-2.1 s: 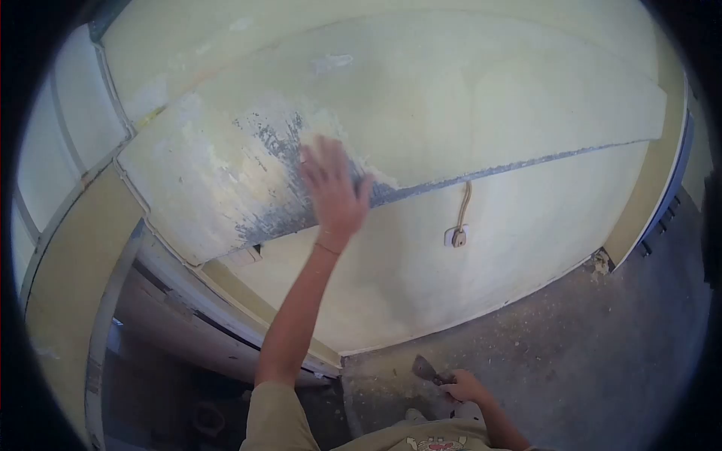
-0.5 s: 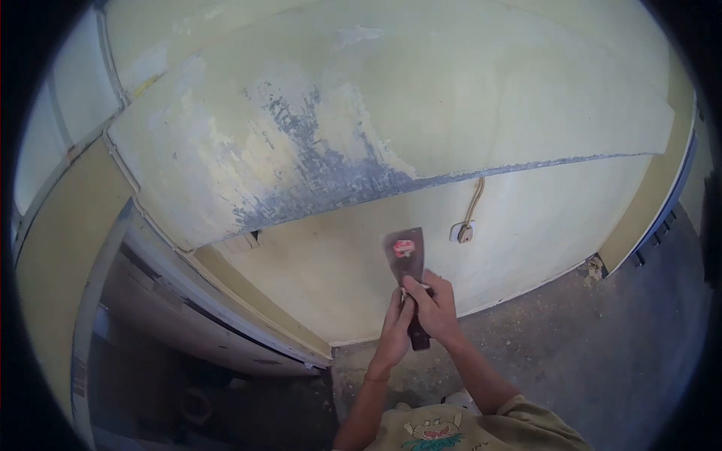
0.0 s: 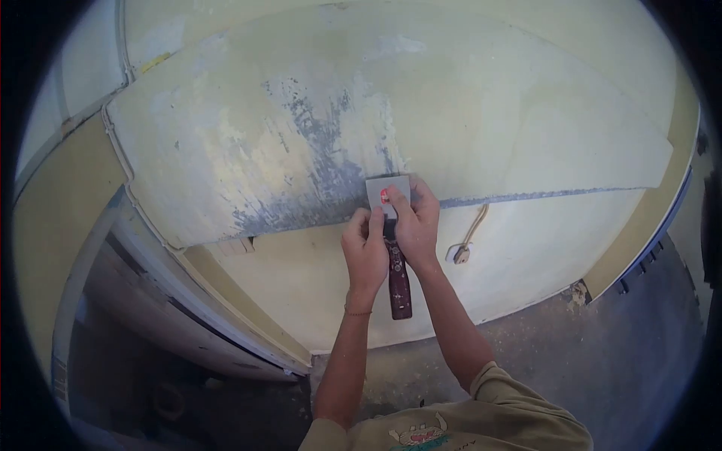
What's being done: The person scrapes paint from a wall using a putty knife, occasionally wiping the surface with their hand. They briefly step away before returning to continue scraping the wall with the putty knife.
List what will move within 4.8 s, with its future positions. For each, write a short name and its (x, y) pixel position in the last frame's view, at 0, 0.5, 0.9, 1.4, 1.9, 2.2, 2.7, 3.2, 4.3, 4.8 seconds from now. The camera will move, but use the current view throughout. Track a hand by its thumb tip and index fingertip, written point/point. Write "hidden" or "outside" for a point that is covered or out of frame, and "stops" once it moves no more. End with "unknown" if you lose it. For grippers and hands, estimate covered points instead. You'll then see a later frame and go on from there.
putty knife with dark red handle: (394, 241) (392, 236) (401, 228) (409, 233) (407, 208) (412, 217) (415, 211) (420, 214) (400, 216) (394, 225)
left hand: (376, 211)/(382, 228) (364, 188)/(373, 214) (374, 181)/(386, 205) (375, 184)/(389, 206) (368, 156)/(387, 169) (380, 168)/(397, 189) (377, 163)/(396, 180) (380, 161)/(401, 179) (362, 158)/(378, 179) (360, 155)/(372, 183)
right hand: (392, 188)/(389, 187) (387, 178)/(386, 186) (395, 170)/(396, 178) (399, 173)/(400, 183) (394, 149)/(404, 165) (399, 153)/(406, 171) (405, 151)/(409, 166) (405, 150)/(407, 167) (390, 146)/(393, 166) (393, 153)/(391, 171)

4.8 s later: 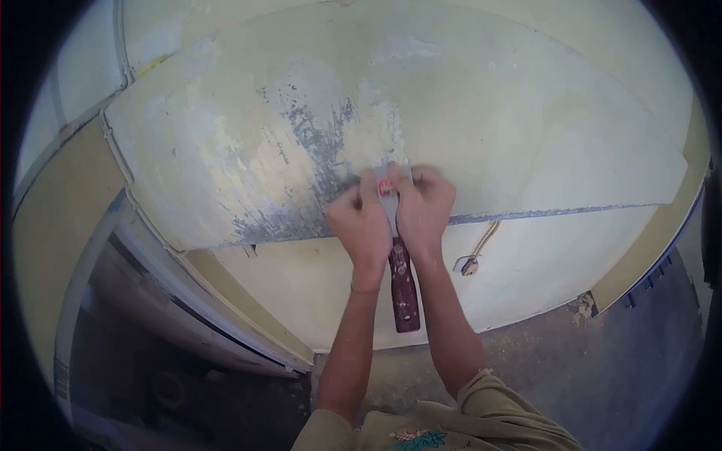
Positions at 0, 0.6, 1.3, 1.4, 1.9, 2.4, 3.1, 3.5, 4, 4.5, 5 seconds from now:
putty knife with dark red handle: (398, 246) (391, 249) (370, 211) (375, 269) (395, 296) (405, 247) (410, 234) (417, 243) (407, 211) (397, 221) (387, 249)
left hand: (365, 169)/(377, 199) (360, 173)/(365, 207) (331, 133)/(339, 156) (342, 199)/(356, 215) (372, 278)/(370, 285) (458, 227)/(430, 224) (466, 195)/(428, 200) (471, 205)/(436, 215) (464, 177)/(427, 186) (452, 176)/(416, 184) (439, 204)/(405, 211)
right hand: (401, 168)/(398, 187) (391, 168)/(389, 187) (368, 123)/(371, 144) (374, 202)/(376, 215) (396, 333)/(403, 312) (424, 272)/(409, 251) (428, 258)/(417, 240) (439, 271)/(425, 256) (425, 247)/(412, 229) (420, 255)/(402, 242) (406, 269)/(395, 256)

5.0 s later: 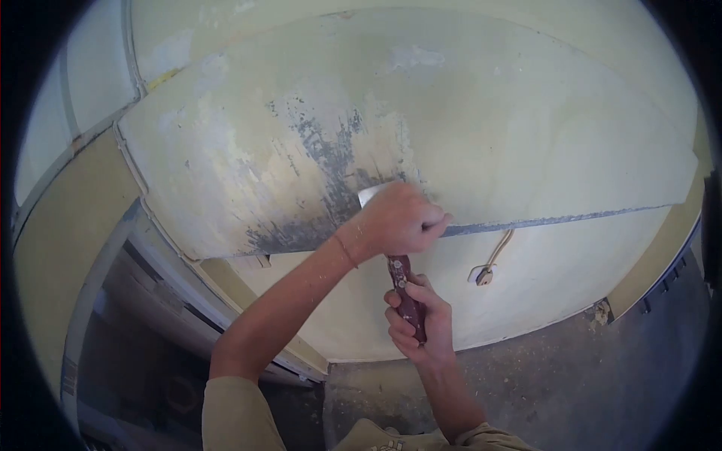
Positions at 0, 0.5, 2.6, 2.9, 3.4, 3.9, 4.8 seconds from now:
putty knife with dark red handle: (397, 259) (387, 259) hidden outside hidden hidden (502, 385)
left hand: (448, 214)/(414, 221) (434, 210)/(404, 221) unknown
right hand: (416, 279)/(405, 267) (403, 281)/(391, 274) unknown

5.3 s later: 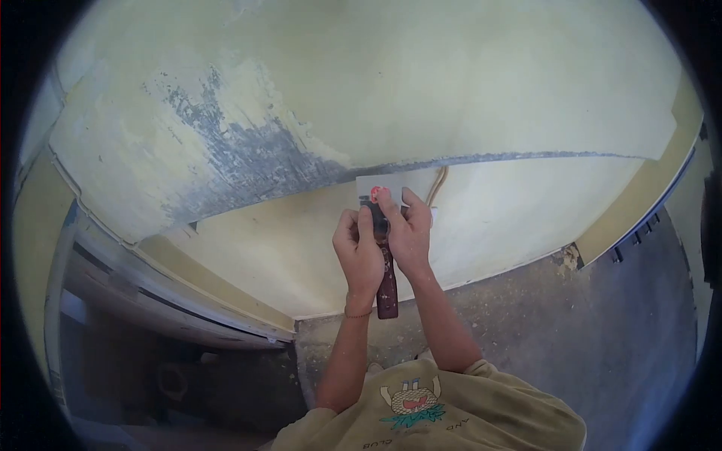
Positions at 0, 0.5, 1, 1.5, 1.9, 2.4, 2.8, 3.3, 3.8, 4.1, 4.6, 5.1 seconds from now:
putty knife with dark red handle: (384, 246) (388, 231) (390, 229) (392, 228) (393, 233) (382, 228) (379, 224) (378, 236) (370, 236) (368, 235) (359, 248) (362, 241)
left hand: (364, 209)/(373, 227) (364, 188)/(374, 212) (366, 187)/(378, 209) (369, 185)/(380, 209) (375, 201)/(384, 219) (375, 221)/(386, 219) (373, 219)/(382, 222) (372, 236)/(382, 244) (370, 240)/(373, 249) (369, 241)/(371, 249) (357, 252)/(364, 258) (364, 246)/(369, 249)
right hand: (383, 193)/(380, 201) (383, 177)/(385, 194) (386, 175)/(391, 197) (390, 175)/(388, 190) (395, 185)/(395, 201) (388, 182)/(396, 207) (388, 176)/(383, 195) (381, 177)/(377, 199) (375, 179)/(369, 198) (374, 176)/(366, 196) (370, 185)/(362, 206) (377, 177)/(368, 199)

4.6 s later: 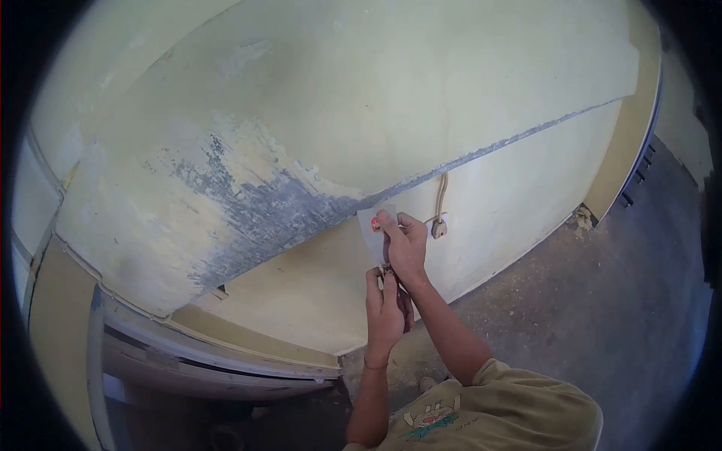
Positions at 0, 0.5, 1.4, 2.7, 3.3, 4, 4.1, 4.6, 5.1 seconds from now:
putty knife with dark red handle: (388, 269) (389, 262) (397, 254) (397, 301) (392, 342) (419, 290) (414, 284) (390, 263) (386, 255)
left hand: (387, 273)/(395, 278) (392, 266)/(397, 268) (402, 260)/(407, 268) (393, 301)/(400, 306) (393, 344)/(399, 343) (450, 279)/(441, 278) (450, 267)/(435, 269) (427, 232)/(399, 243) (425, 228)/(398, 240)
right hand: (382, 210)/(380, 231) (387, 200)/(384, 223) (389, 202)/(390, 224) (396, 275)/(394, 275) (448, 340)/(458, 340) (438, 315)/(430, 297) (433, 310)/(423, 289) (407, 282)/(398, 262) (406, 280)/(400, 263)

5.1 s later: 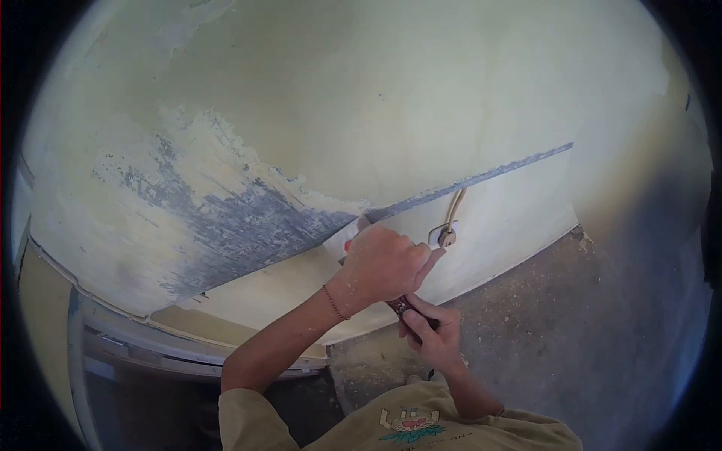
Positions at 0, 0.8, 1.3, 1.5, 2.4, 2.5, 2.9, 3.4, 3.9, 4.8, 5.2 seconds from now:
putty knife with dark red handle: (386, 282) (394, 280) (395, 281) (387, 280) (393, 278) (366, 273) (398, 278) (396, 279) (383, 275) (389, 281) (381, 281)
left hand: (437, 255)/(403, 266) (438, 251)/(408, 264) (443, 251)/(411, 264) (441, 249)/(407, 263) (439, 239)/(406, 257) (426, 225)/(388, 247) (443, 243)/(412, 261) (442, 243)/(409, 262) (429, 236)/(393, 254) (435, 240)/(399, 259) (431, 244)/(395, 262)
right hand: (407, 313)/(402, 290) (415, 309)/(409, 288) (418, 311)/(414, 290) (410, 313)/(407, 291) (414, 306)/(410, 283) (397, 300)/(393, 276) (422, 307)/(419, 284) (418, 309)/(415, 286) (405, 303)/(404, 280) (410, 308)/(406, 284) (406, 315)/(402, 290)

